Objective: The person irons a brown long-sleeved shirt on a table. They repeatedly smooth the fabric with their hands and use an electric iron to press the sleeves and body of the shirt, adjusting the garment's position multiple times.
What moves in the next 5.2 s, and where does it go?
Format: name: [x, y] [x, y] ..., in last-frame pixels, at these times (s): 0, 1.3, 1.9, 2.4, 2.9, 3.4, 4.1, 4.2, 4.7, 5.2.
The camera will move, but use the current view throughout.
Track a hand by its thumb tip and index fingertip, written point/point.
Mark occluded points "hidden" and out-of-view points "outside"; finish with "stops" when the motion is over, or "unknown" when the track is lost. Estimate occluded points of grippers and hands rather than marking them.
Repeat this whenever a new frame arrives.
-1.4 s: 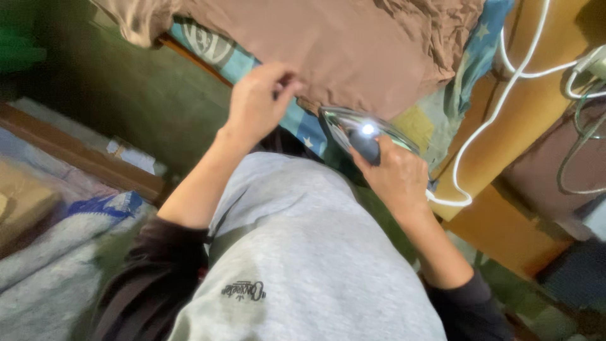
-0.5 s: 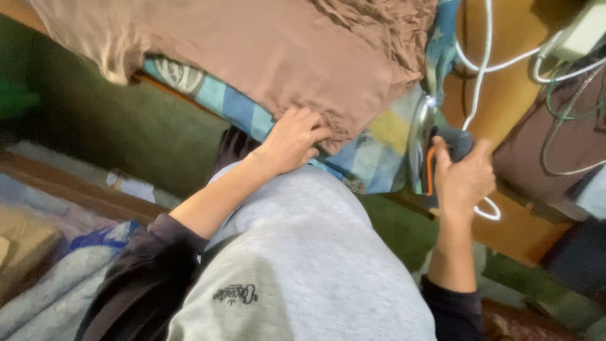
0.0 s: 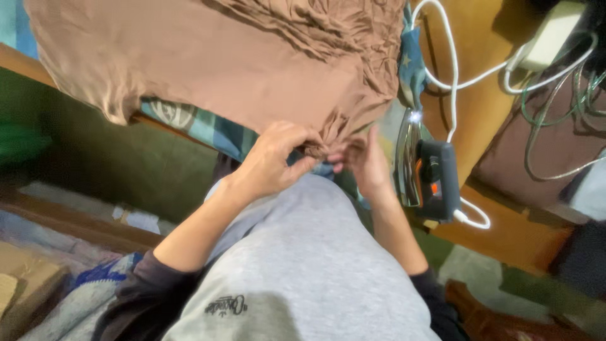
brown long-sleeved shirt: [246, 47] [241, 43] [255, 28] [267, 10] [258, 13] [254, 12] [258, 12] [259, 16] [235, 25] [235, 25]
electric iron with white cord: [428, 175] [428, 175] [428, 175] [428, 175] [428, 175] [428, 175] [428, 175] [428, 175] [428, 175] [419, 110]
left hand: [317, 161]/[321, 146] [333, 188]/[330, 175] [336, 162]/[344, 114] [334, 130]/[330, 71] [278, 48]/[273, 20] [245, 7]/outside [265, 3]/outside outside [241, 4]/outside [238, 45]/[211, 1]
right hand: [373, 129]/[347, 138] [383, 142]/[381, 138] [403, 83]/[403, 74] [456, 28]/[461, 30] [366, 66]/[379, 67] [389, 90]/[401, 85] [412, 101]/[416, 97] [415, 95]/[419, 92] [459, 167]/[474, 182] [415, 144]/[443, 137]

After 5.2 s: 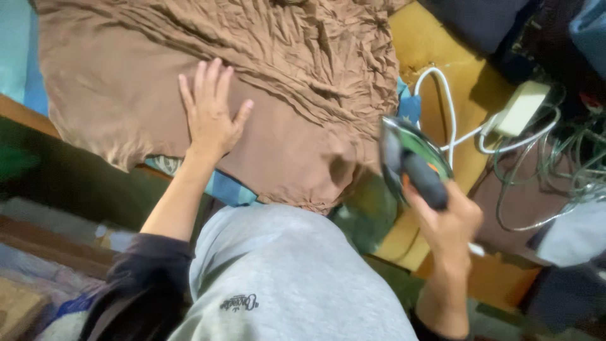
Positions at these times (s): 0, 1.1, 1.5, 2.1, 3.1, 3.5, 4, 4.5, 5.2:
brown long-sleeved shirt: [246, 71] [246, 71] [246, 71] [246, 71] [246, 71] [246, 71] [246, 71] [272, 73] [283, 96]
electric iron with white cord: [417, 169] [273, 104] [200, 65] [161, 38] [166, 32] [255, 76] [410, 191] [459, 222] [459, 222]
right hand: [407, 187]/[429, 180] [281, 106]/[316, 103] [202, 63]/[238, 57] [154, 35]/[185, 19] [144, 24]/[175, 9] [241, 71]/[274, 70] [414, 183]/[433, 199] [367, 216]/[379, 228] [366, 243]/[370, 219]

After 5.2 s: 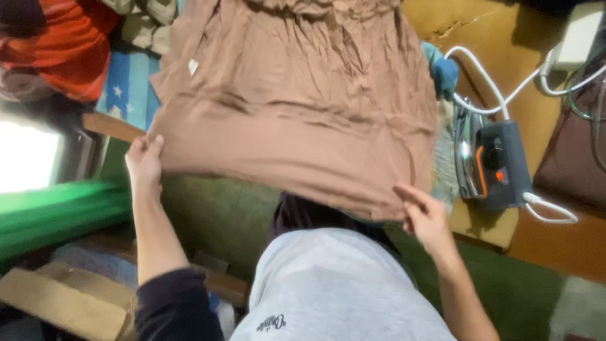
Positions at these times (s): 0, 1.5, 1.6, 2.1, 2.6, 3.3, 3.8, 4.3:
brown long-sleeved shirt: [298, 95] [328, 90] [333, 86] [335, 87] [332, 100] [343, 128] [341, 148] [338, 147]
left hand: [162, 139]/[160, 140] [186, 35]/[177, 20] [212, 14]/outside outside [222, 36]/[222, 29] [285, 88]/[277, 81] [367, 59]/[372, 52] [353, 56]/[353, 44]
right hand: [406, 205]/[405, 181] [408, 143]/[424, 128] [412, 126]/[425, 111] outside [463, 15]/[467, 14] [471, 136]/[471, 130] [475, 87]/[474, 93] [478, 73]/[485, 73]

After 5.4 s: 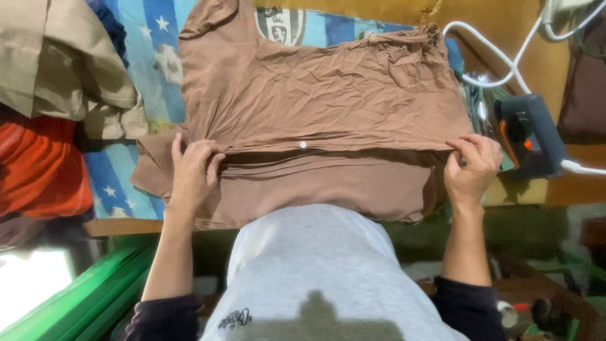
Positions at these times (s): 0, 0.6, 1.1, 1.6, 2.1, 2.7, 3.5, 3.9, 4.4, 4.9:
brown long-sleeved shirt: [308, 128] [310, 132] [308, 131] [306, 139] [297, 149] [301, 139] [283, 141] [280, 137] [269, 141] [264, 139]
electric iron with white cord: [521, 134] [513, 128] [529, 170] [439, 93] [434, 111] [389, 117] [296, 85] [306, 111] [227, 120] [188, 120]
left hand: [222, 155]/[221, 152] [222, 148]/[216, 146] [169, 132]/[163, 125] [190, 99]/[170, 94] [173, 100]/[166, 102] [167, 91]/[161, 93] [138, 86]/[132, 83] [139, 164]/[133, 162] [128, 146]/[132, 150] [120, 155]/[125, 158]
right hand: [458, 150]/[450, 146] [512, 132]/[542, 127] [526, 171]/[553, 156] [428, 91]/[466, 97] [426, 102]/[463, 106] [383, 121]/[417, 113] [297, 89]/[322, 68] [313, 112]/[338, 99] [236, 121]/[257, 98] [206, 122]/[222, 100]

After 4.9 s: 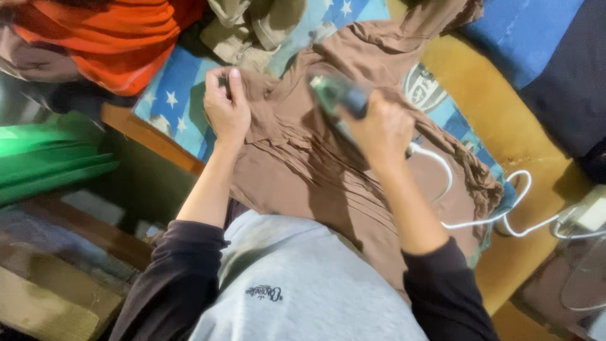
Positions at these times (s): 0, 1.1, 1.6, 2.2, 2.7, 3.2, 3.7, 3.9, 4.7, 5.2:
brown long-sleeved shirt: [355, 156] [353, 154] [348, 153] [350, 145] [367, 154] [366, 161] [376, 164] [373, 165] [361, 155] [355, 153]
electric iron with white cord: [348, 109] [340, 122] [312, 87] [450, 173] [420, 129] [475, 190] [499, 245] [460, 246] [452, 219] [433, 207]
left hand: [235, 70]/[231, 73] [241, 70]/[231, 78] [235, 72]/[227, 84] [235, 68]/[229, 76] [256, 88]/[247, 84] [245, 76]/[241, 72] [252, 86]/[238, 80] [271, 98]/[258, 98] [243, 79]/[239, 78] [240, 79]/[242, 78]
right hand: [337, 111]/[367, 108] [328, 126]/[356, 115] [304, 88]/[337, 79] [441, 167]/[471, 173] [416, 121]/[446, 123] [469, 187]/[494, 198] [493, 246]/[515, 260] [451, 248]/[476, 250] [437, 220]/[460, 218] [420, 210]/[447, 211]

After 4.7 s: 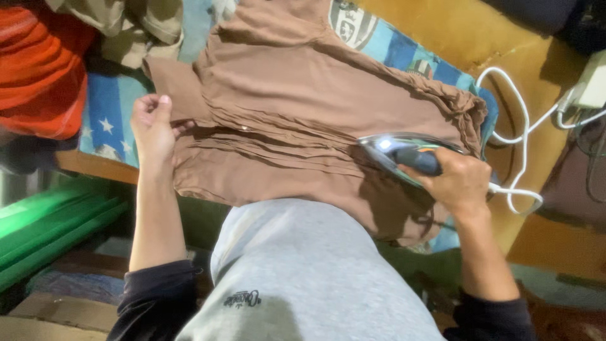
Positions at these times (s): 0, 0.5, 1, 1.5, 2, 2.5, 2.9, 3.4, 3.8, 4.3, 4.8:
electric iron with white cord: [415, 159] [396, 154] [392, 168] [354, 152] [327, 145] [290, 135] [281, 133] [294, 109] [443, 162] [417, 186] [409, 162]
left hand: [165, 98]/[163, 98] [159, 100]/[163, 98] [158, 99]/[161, 97] [151, 100]/[153, 97] [148, 104]/[151, 102] [150, 106]/[154, 105] [151, 105]/[156, 104] [149, 100]/[150, 98] [157, 103]/[142, 94] [287, 151]/[282, 115] [286, 148]/[282, 111]
right hand: [399, 166]/[423, 156] [383, 161]/[412, 153] [381, 171]/[412, 166] [339, 158]/[369, 152] [313, 157]/[337, 143] [277, 143]/[305, 132] [267, 142]/[291, 128] [285, 119]/[307, 105] [431, 165]/[461, 165] [405, 191]/[427, 188] [395, 163]/[416, 163]

